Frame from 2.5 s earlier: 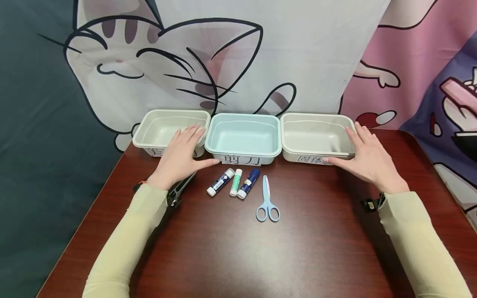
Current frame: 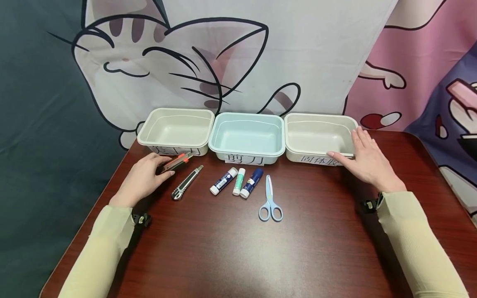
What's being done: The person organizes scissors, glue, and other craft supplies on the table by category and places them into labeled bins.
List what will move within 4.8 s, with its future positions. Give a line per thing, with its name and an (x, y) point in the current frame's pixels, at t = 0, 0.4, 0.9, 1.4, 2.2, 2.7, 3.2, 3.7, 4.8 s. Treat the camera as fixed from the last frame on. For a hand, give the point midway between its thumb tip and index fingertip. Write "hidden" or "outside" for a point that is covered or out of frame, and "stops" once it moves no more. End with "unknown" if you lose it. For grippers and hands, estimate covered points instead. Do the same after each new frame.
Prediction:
orange and black utility knife: (175, 163) (182, 159) (184, 156) (183, 154) (186, 141) (180, 118) (182, 121) (182, 130) (182, 131)
left hand: (170, 167) (177, 164) (179, 161) (178, 158) (181, 145) (177, 119) (178, 122) (179, 127) (188, 116)

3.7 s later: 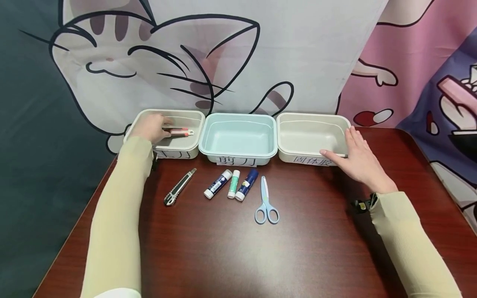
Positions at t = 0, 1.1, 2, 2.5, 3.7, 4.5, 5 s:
silver and black utility knife: (180, 186) (180, 186) (180, 186) (180, 186) (180, 184) (180, 183) (180, 173)
left hand: (169, 129) (178, 117) (192, 154) (190, 171) (178, 187) (177, 186) (176, 175)

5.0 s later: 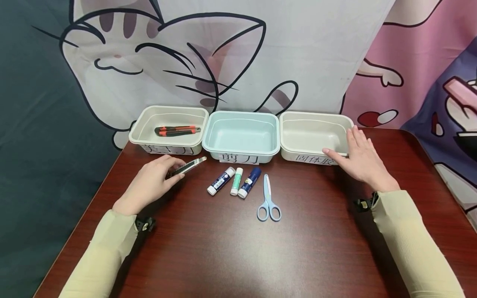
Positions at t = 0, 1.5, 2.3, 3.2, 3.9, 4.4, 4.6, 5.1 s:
silver and black utility knife: (185, 169) (176, 118) (173, 129) (181, 137) stops
left hand: (181, 171) (172, 119) (173, 130) (172, 122) (183, 126) (200, 140) (212, 148) (243, 168)

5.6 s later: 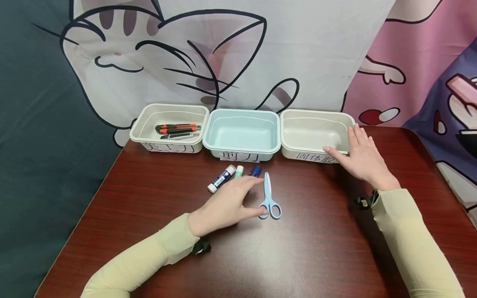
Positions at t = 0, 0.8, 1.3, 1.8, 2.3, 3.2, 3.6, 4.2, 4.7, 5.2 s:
light blue scissors: (268, 199) (278, 198) (290, 207) (289, 206) (288, 205) (287, 202) (271, 165) (237, 121) (240, 127) (244, 132)
left hand: (265, 197) (282, 213) (289, 219) (277, 211) (275, 213) (275, 209) (261, 173) (228, 129) (231, 130) (235, 135)

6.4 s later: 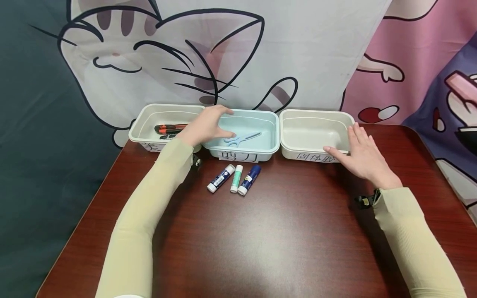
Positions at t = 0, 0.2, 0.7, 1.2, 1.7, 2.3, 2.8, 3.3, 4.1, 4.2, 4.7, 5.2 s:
left hand: (234, 124) (234, 124) (234, 135) (233, 152) (230, 174) (225, 175) (224, 174) (225, 175) (224, 173) (224, 173) (224, 173) (228, 170)

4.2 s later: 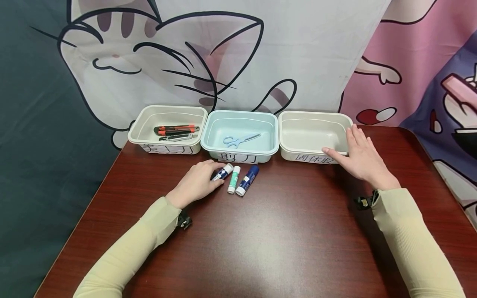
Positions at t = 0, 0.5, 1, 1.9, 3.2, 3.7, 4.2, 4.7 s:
navy glue stick with white ends: (221, 175) (221, 175) (224, 172) (248, 153) (282, 119) (293, 131) (327, 143) (327, 143)
left hand: (224, 174) (224, 174) (227, 171) (253, 150) (282, 113) (290, 109) stops

